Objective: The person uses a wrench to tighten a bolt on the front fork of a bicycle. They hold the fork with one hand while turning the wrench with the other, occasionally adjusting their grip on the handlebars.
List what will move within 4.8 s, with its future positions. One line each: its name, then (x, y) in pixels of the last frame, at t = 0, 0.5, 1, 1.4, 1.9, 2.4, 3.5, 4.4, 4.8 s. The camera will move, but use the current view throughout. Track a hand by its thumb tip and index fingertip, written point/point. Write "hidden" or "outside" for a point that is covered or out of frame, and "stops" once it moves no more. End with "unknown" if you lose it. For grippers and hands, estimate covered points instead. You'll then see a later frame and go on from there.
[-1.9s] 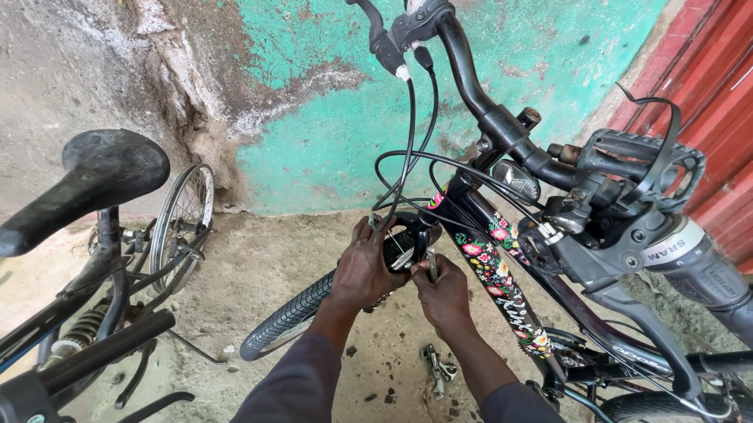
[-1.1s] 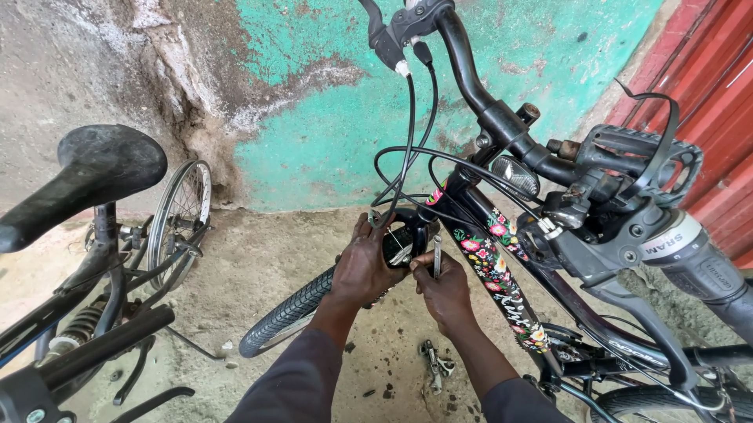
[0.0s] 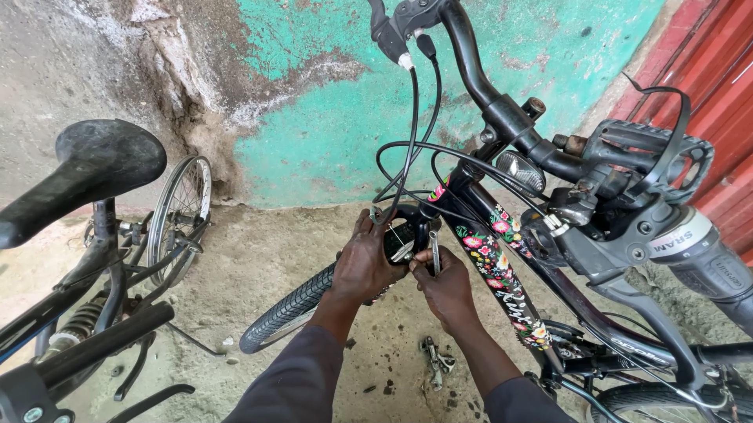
silver wrench: (435, 256) (435, 256) (435, 257) (435, 256) (428, 250) (418, 259) (425, 263) stops
right hand: (414, 264)/(416, 261) (413, 265)/(415, 263) (413, 265)/(416, 262) (409, 268)/(418, 256) (412, 263)/(409, 243) (410, 261)/(404, 245) (418, 263)/(414, 262) stops

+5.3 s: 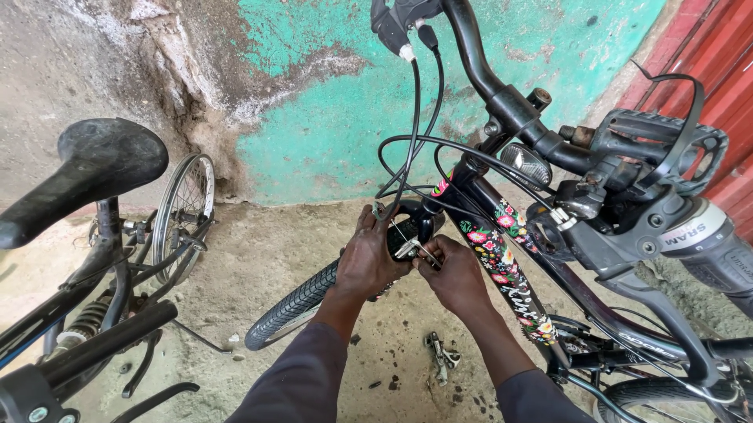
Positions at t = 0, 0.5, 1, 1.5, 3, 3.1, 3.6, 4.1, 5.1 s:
silver wrench: (429, 257) (428, 258) (418, 262) (416, 261) (442, 260) (441, 259) (434, 259) (423, 280) (433, 265)
right hand: (420, 263)/(421, 256) (422, 262)/(421, 258) (418, 262)/(405, 249) (413, 259)/(410, 242) (451, 263)/(440, 260) (450, 263)/(440, 261) (448, 260)/(438, 259) (430, 297)/(427, 310) (450, 269)/(447, 282)

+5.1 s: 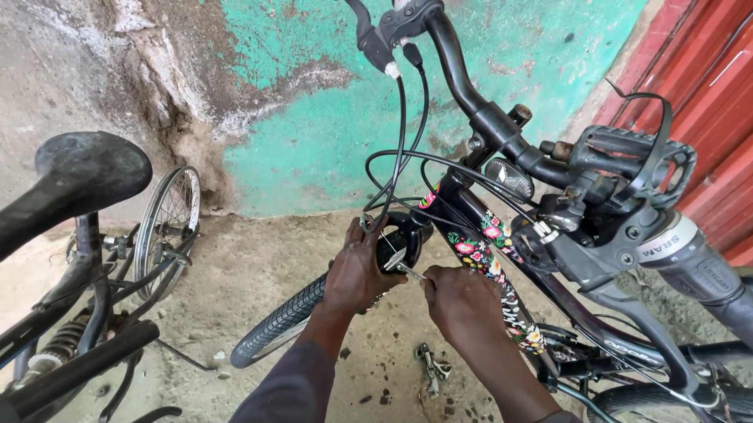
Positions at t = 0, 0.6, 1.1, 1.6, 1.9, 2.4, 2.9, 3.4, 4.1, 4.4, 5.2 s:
silver wrench: (418, 277) (407, 288) (393, 300) (417, 288) (421, 287) (431, 262) (434, 270) (445, 257) (445, 263) (440, 270) (416, 284)
black brake lever: (361, 14) (361, 14) (361, 14) (361, 14) (361, 14) (361, 14) outside (362, 8) outside (361, 3) (361, 3)
left hand: (405, 282)/(383, 214) (401, 285)/(383, 214) (399, 288)/(388, 212) (375, 249)/(363, 229) (374, 245)/(358, 224) (295, 34)/(365, 24) outside outside outside (317, 166)/(325, 170) (405, 280)/(370, 223)
right hand: (434, 281)/(432, 295) (408, 299)/(399, 312) (402, 327)/(402, 330) (428, 301)/(427, 300) (428, 296)/(433, 303) (440, 271)/(429, 286) (443, 274)/(433, 288) (460, 272)/(446, 280) (460, 275)/(447, 284) (455, 286)/(442, 285) (428, 298)/(428, 295)

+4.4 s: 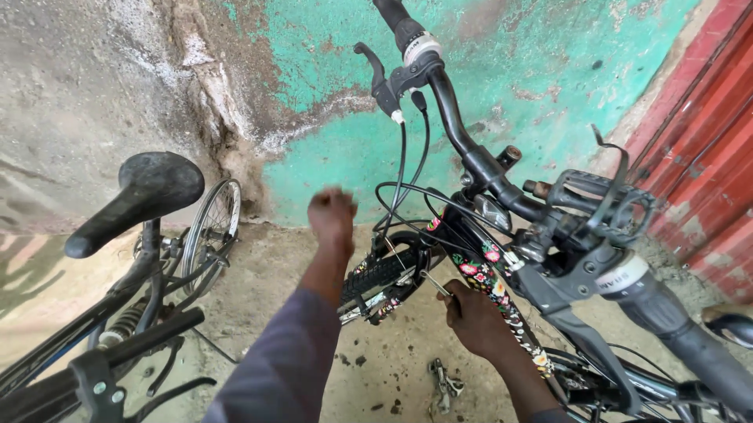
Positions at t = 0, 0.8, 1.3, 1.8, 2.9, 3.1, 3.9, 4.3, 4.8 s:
silver wrench: (441, 288) (419, 299) (415, 296) (417, 298) (418, 296) (421, 292) (425, 290) (425, 290) (397, 251)
left hand: (336, 188)/(343, 192) (409, 294)/(381, 240) (414, 295)/(382, 238) (416, 288)/(389, 238) (412, 287)/(383, 236) (415, 289)/(379, 232) (418, 292)/(384, 231) (414, 288)/(395, 234) (397, 272)/(394, 232)
right hand: (454, 304)/(442, 302) (429, 313)/(429, 310) (422, 324)/(417, 315) (422, 319)/(420, 318) (426, 325)/(421, 317) (435, 299)/(431, 296) (438, 298)/(434, 295) (437, 298)/(435, 292) (401, 254)/(393, 254)

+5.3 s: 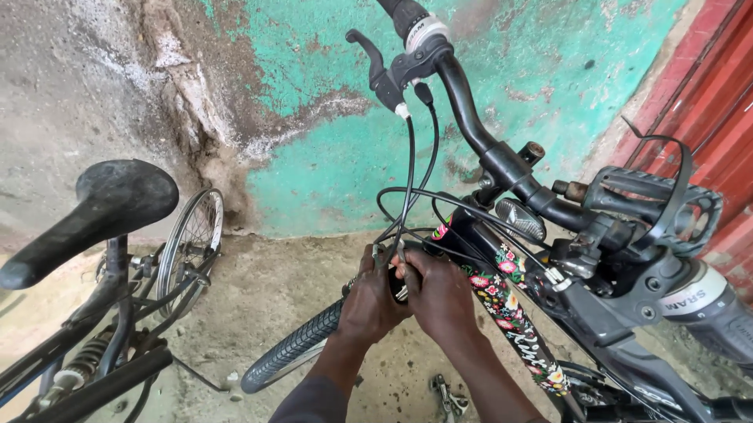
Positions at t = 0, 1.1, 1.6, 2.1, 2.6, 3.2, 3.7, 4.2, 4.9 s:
silver wrench: (402, 266) (426, 323) (425, 319) (435, 342) (432, 316) (430, 283) (415, 300) (409, 310) (427, 310)
left hand: (421, 300)/(393, 247) (415, 315)/(397, 251) (418, 317)/(397, 252) (418, 318)/(396, 250) (422, 317)/(394, 251) (420, 319)/(395, 249) (410, 312)/(395, 251) (405, 313)/(396, 252) (418, 317)/(397, 249)
right hand: (399, 269)/(397, 268) (430, 335)/(437, 346) (426, 327)/(434, 340) (426, 332)/(436, 350) (427, 312)/(433, 313) (435, 283)/(419, 282) (413, 307)/(407, 297) (420, 316)/(401, 292) (424, 308)/(424, 305)

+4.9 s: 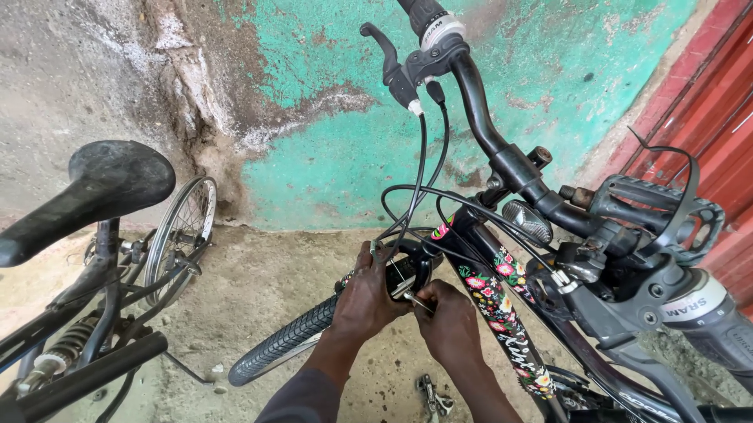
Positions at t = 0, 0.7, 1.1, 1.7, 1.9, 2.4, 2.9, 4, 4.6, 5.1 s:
silver wrench: (421, 305) (429, 300) (427, 301) (435, 331) (436, 334) (428, 314) (429, 307) (423, 299) stops
right hand: (419, 303)/(419, 300) (417, 303)/(422, 304) (417, 303)/(421, 304) (416, 301)/(418, 303) (422, 300)/(417, 305) (419, 309)/(424, 298) (415, 301)/(419, 307) (412, 301)/(409, 280) (406, 301)/(403, 287) (408, 302)/(403, 289)

